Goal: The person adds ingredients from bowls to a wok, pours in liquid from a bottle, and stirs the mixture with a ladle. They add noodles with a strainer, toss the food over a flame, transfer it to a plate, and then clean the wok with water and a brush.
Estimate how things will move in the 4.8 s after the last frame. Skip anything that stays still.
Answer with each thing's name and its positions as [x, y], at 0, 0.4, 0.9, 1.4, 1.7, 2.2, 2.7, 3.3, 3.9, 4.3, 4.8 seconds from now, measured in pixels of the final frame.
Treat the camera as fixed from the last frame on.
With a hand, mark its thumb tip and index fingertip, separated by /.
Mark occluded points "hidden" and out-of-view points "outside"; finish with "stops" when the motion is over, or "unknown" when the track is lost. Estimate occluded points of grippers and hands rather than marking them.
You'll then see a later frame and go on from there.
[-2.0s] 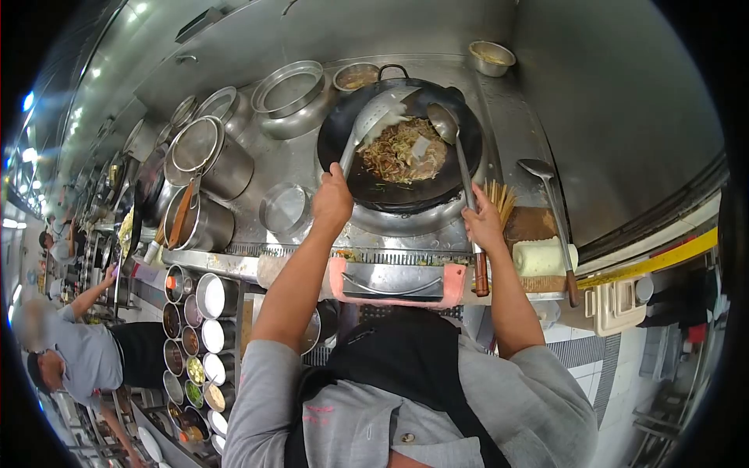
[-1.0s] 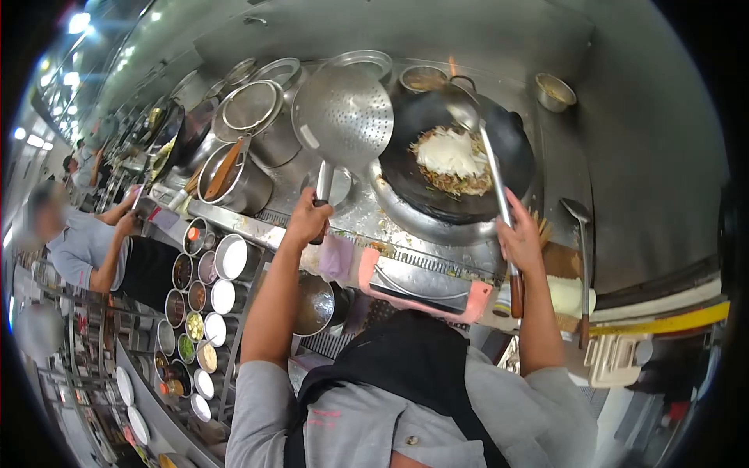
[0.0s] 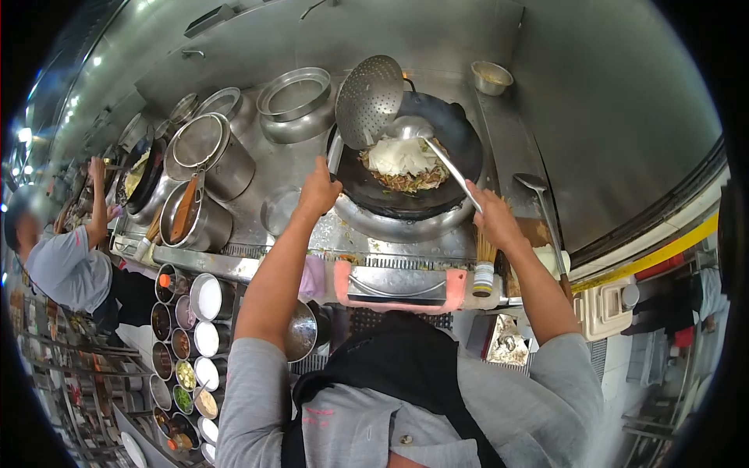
black wok: [410, 156] [410, 156] [410, 156] [410, 156] [410, 156] [399, 159] [405, 162] [406, 178] [404, 153] [410, 178] [407, 168]
steel ladle with wooden handle: [459, 179] [458, 189] [464, 177] [468, 191] [472, 193] [477, 224] [473, 215] [483, 204] [504, 203] [507, 197] [518, 206]
perforated steel skimmer strainer: [369, 105] [356, 100] [265, 186] [276, 201] stops
left hand: [338, 185]/[325, 166] [332, 187]/[318, 168] [274, 255]/[269, 250] [293, 236]/[287, 225] [403, 224]/[402, 208] [435, 217]/[420, 220] [440, 231]/[422, 236] [440, 261]/[423, 266] [435, 213]/[420, 218] [440, 245]/[423, 250] [431, 236]/[414, 242]
right hand: [480, 215]/[469, 181] [480, 217]/[469, 187] [478, 212]/[475, 180] [475, 218]/[477, 189] [475, 222]/[479, 198] [499, 250]/[479, 217] [489, 232]/[474, 203] [497, 220]/[487, 187] [511, 233]/[511, 205] [517, 235]/[516, 203] [520, 238]/[522, 207]

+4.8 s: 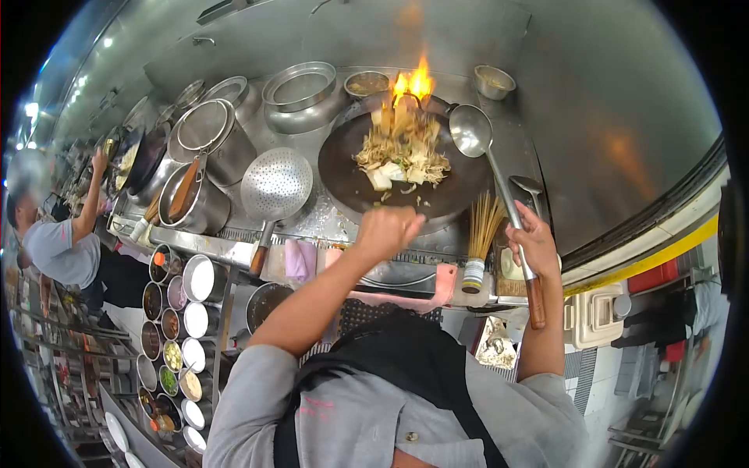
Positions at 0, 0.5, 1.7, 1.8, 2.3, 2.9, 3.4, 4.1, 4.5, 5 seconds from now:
black wok: [404, 161] [405, 149] [403, 144] [403, 145] [399, 155] [401, 166] [406, 147] [404, 148] [402, 149] [396, 160]
steel ladle with wooden handle: [509, 201] [458, 185] [424, 181] [437, 188] [488, 193] [525, 197] [528, 206] [529, 219] stops
flat rice noodles: [401, 149] [399, 149] [395, 154] [395, 155] [398, 167] [397, 153] [399, 155] [399, 155] [399, 155] [391, 164]
left hand: [422, 225]/[405, 230] [416, 203]/[404, 207] [417, 202]/[404, 207] [417, 202]/[404, 207] [424, 218]/[407, 222] [419, 224]/[401, 229] [417, 203]/[403, 207] stops
right hand: [510, 233]/[514, 203] [459, 198]/[463, 178] [436, 200]/[428, 175] [445, 203]/[438, 176] [493, 225]/[495, 192] [522, 222]/[528, 194] [525, 221]/[531, 198] [459, 320]/[460, 323] [459, 373]/[459, 374] [452, 380]/[450, 377]

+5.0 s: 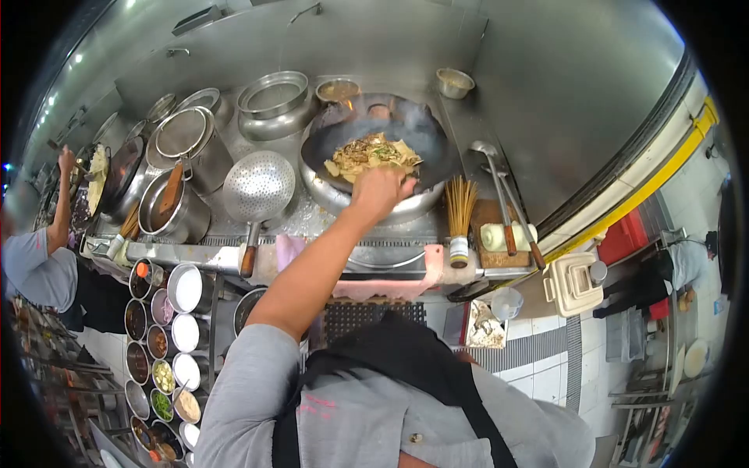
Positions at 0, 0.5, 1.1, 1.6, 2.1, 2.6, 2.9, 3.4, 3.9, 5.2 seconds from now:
lilac cloth: [289, 249] [289, 249] [289, 249] [289, 249] [297, 269] [330, 446] outside outside outside [362, 269]
flat rice noodles: [372, 157] [381, 137] [372, 147] stops
left hand: [409, 181]/[393, 184] [414, 220]/[398, 223] [408, 189]/[396, 193] [281, 218]/[271, 217] [304, 271]/[286, 263] [328, 436]/[314, 423] [332, 457]/[314, 453] outside outside [348, 256]/[353, 255]
right hand: [452, 360]/[449, 359] [458, 324]/[455, 325] [462, 331]/[461, 332] [472, 340]/[469, 339] [456, 316]/[455, 317] [379, 368]/[369, 363] [338, 459]/[323, 452] [347, 429]/[336, 424] [365, 409]/[360, 405] [502, 206]/[508, 195]

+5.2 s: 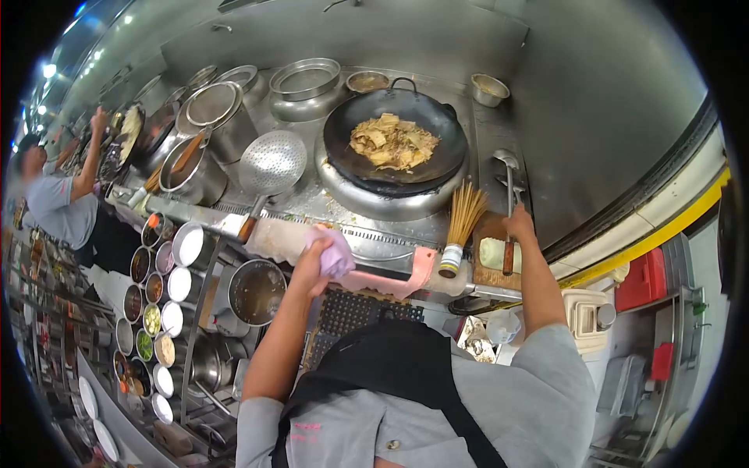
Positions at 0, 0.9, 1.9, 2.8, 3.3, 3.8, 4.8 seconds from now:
steel ladle with wooden handle: [510, 211] [442, 173] [455, 200] [432, 200] [469, 178] [418, 176] [430, 189]
lilac cloth: [334, 254] [370, 183] [377, 190] [372, 195] [373, 188] stops
flat rice noodles: [393, 142] [387, 141] [383, 143] [384, 140] [385, 145] [383, 136] [381, 129]
left hand: [326, 239]/[333, 240] [371, 164]/[379, 169] [377, 174]/[384, 177] [366, 183]/[379, 190] [373, 176]/[379, 179] [379, 173]/[384, 177] [379, 173]/[383, 176]
right hand: [507, 221]/[518, 211] [447, 179]/[447, 161] [462, 211]/[454, 188] [442, 211]/[434, 188] [467, 197]/[466, 176] [424, 184]/[417, 161] [436, 202]/[429, 176]

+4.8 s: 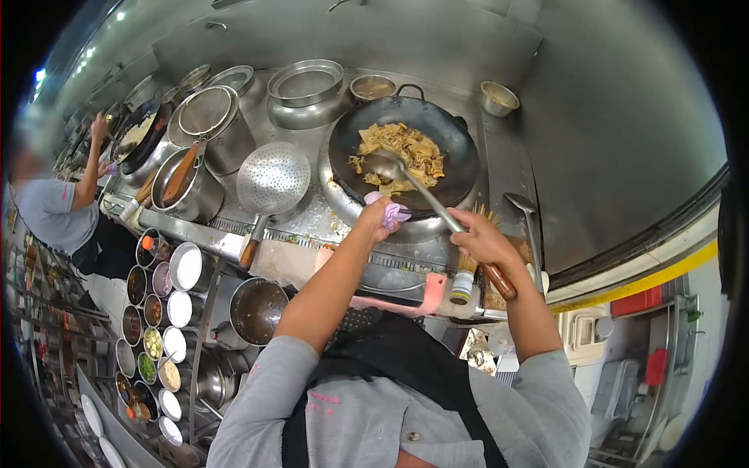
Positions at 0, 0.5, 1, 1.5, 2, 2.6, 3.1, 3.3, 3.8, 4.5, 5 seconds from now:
black wok: [404, 153] [403, 166] [405, 167] [405, 167] [403, 173] [407, 156] stops
steel ladle with wooden handle: [442, 213] [489, 219] [490, 217] [495, 222] [495, 221] [457, 203] [440, 164] [423, 160] [504, 188] [463, 233] [433, 210]
lilac cloth: [391, 212] [391, 216] [385, 211] [385, 219] [386, 259] [388, 212] [371, 230] [360, 244] [319, 264] [322, 265] [366, 237]
flat rice noodles: [399, 156] [400, 180] [404, 173] [400, 174] [408, 148] [403, 158] [403, 158] [403, 158] [403, 158] [403, 158] [411, 159]
left hand: [391, 198]/[396, 201] [386, 197]/[397, 201] [385, 201]/[393, 205] [384, 208]/[389, 212] [382, 228]/[392, 233] [388, 199]/[395, 204] [372, 211]/[370, 215] [361, 227]/[355, 224] [309, 246]/[318, 245] [323, 257]/[322, 248] [359, 213]/[368, 220]
right hand: [456, 240]/[448, 210] [497, 259]/[498, 225] [496, 257]/[499, 224] [498, 264]/[502, 232] [498, 261]/[503, 230] [461, 229]/[461, 203] [439, 179]/[435, 165] [426, 174]/[422, 160] [524, 219]/[511, 188] [498, 267]/[483, 238] [439, 228]/[436, 202]

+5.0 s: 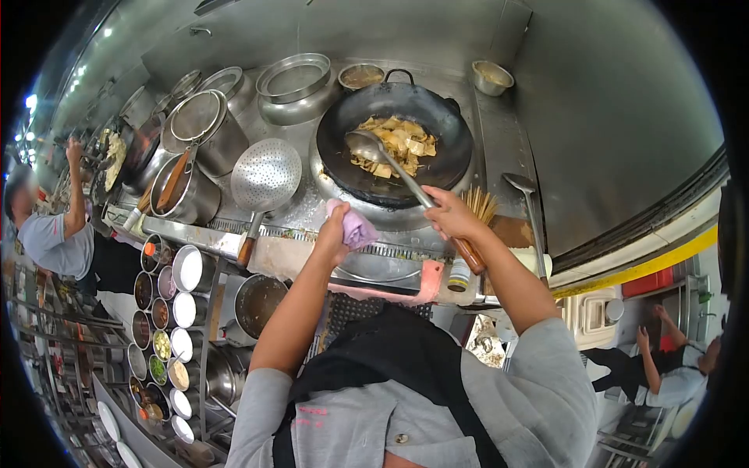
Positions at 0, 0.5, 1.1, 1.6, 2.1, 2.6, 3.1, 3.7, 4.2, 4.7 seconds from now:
black wok: [394, 143] [397, 140] [391, 158] [381, 169] [380, 158] [391, 141] [394, 138] [389, 144] [387, 148] [389, 158]
steel ladle with wooden handle: [421, 195] [463, 185] [453, 203] [440, 206] [455, 219] [446, 172] [423, 164] [453, 217] [436, 209] [441, 205]
lilac cloth: [355, 227] [381, 204] [381, 239] [370, 256] [369, 231] [379, 202] [375, 202] [386, 206] [375, 213] [378, 232]
flat rice noodles: [396, 145] [392, 146] [391, 144] [379, 139] [369, 159] [383, 150] [390, 150] [383, 157] [381, 163] [382, 148]
left hand: [345, 203]/[356, 210] [376, 179]/[382, 188] [374, 219]/[384, 217] [368, 225]/[382, 226] [363, 213]/[369, 213] [376, 187]/[383, 189] [374, 188]/[380, 190] [377, 186]/[387, 191] [369, 200]/[382, 203] [370, 216]/[378, 215]
right hand: [428, 214]/[424, 187] [466, 210]/[470, 184] [470, 227]/[458, 194] [451, 226]/[441, 192] [464, 257]/[464, 220] [448, 191]/[451, 168] [450, 184]/[432, 156] [484, 249]/[465, 216] [452, 233]/[440, 199] [456, 233]/[448, 200]

